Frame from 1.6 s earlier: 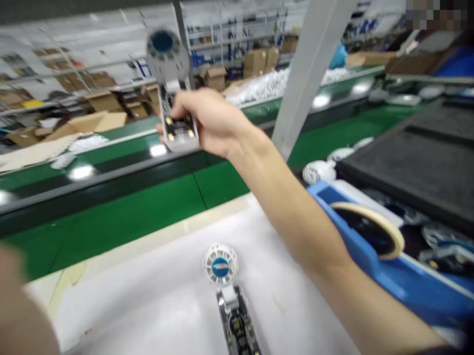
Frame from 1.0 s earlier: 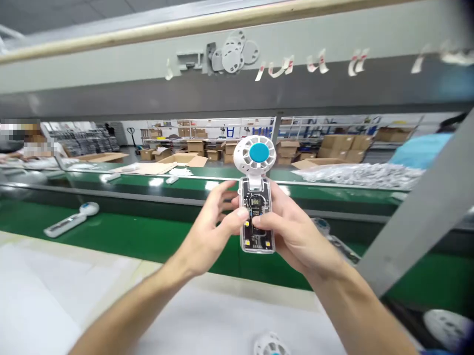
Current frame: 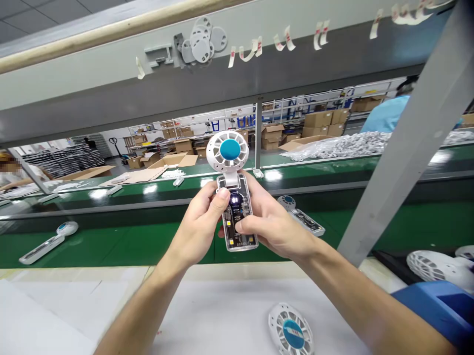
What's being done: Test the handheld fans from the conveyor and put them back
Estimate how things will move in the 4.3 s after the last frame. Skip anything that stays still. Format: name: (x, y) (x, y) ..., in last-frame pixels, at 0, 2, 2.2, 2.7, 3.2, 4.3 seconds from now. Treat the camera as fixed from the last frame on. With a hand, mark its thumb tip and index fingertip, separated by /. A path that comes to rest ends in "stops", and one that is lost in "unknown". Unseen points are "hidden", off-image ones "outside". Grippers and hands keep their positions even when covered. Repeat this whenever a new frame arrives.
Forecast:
white handheld fan with teal hub: (233, 192) hidden (211, 208) (205, 227) (110, 223) (110, 223)
white handheld fan with teal hub: (301, 215) (251, 186) (262, 172) (268, 165) (249, 180) (233, 196)
right hand: (234, 226)/(224, 164) (244, 199)/(248, 188) (259, 191)/(255, 171) (265, 191)/(263, 155) (248, 205)/(243, 165) (236, 219)/(226, 175)

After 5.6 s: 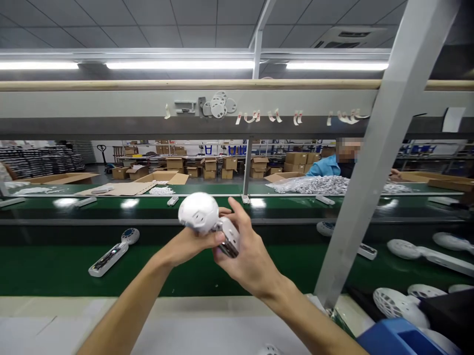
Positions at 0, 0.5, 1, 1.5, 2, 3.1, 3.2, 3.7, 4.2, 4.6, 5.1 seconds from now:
white handheld fan with teal hub: (211, 224) (178, 221) (152, 218) (204, 258) (155, 258) stops
white handheld fan with teal hub: (347, 240) (347, 240) (347, 240) (347, 240) (347, 240) (347, 240) (254, 249) (223, 253) (171, 266) (147, 279) (169, 278)
right hand: (217, 247)/(229, 198) (237, 230)/(248, 202) (244, 216)/(242, 212) (259, 223)/(254, 221) (275, 248)/(273, 236) (274, 253)/(291, 242) (273, 252)/(288, 243) (255, 250)/(258, 250) (246, 241)/(244, 245) (220, 267)/(220, 257) (216, 280)/(218, 264)

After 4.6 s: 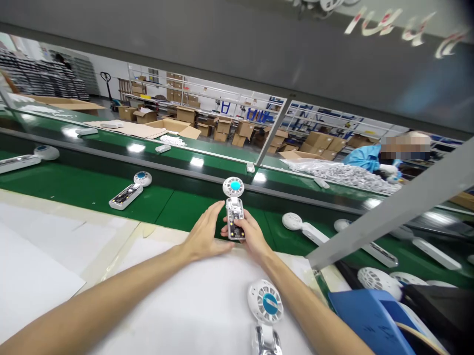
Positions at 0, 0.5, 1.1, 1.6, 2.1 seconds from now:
right hand: (234, 219)/(233, 211) (227, 227)/(228, 216) stops

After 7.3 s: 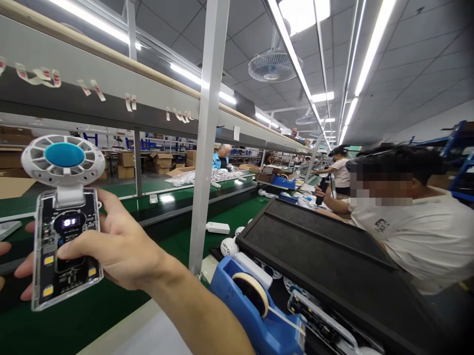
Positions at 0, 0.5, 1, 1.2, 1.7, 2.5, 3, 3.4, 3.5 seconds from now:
white handheld fan with teal hub: hidden hidden outside outside outside outside (2, 306) (17, 308) (15, 307)
white handheld fan with teal hub: hidden hidden (64, 211) (59, 213) (79, 241) (96, 263) (96, 275) (60, 301) (60, 301)
white handheld fan with teal hub: hidden hidden (33, 334) (33, 334) (33, 334) (33, 334) (33, 334) (24, 329) (39, 321)

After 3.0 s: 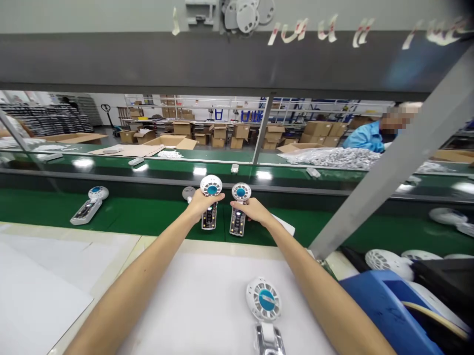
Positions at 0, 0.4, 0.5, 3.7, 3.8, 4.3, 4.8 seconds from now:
white handheld fan with teal hub: (239, 209) (223, 213) (223, 213) hidden hidden hidden hidden
white handheld fan with teal hub: (278, 223) (257, 218) (256, 218) hidden hidden hidden (309, 151)
left hand: (227, 195)/(220, 192) (221, 199)/(213, 194) (218, 199)/(210, 195) unknown
right hand: (231, 203)/(235, 209) (243, 211)/(241, 202) (246, 215)/(246, 205) unknown

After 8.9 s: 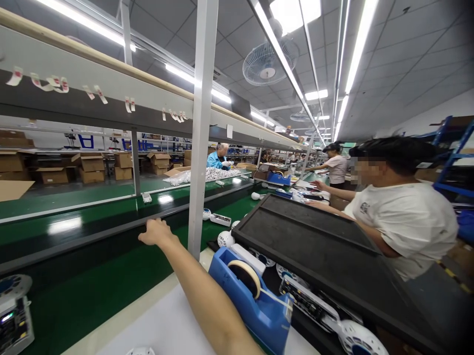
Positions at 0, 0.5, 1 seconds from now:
right hand: (138, 239)/(145, 229) (149, 235)/(158, 224) (162, 226)/(169, 215)

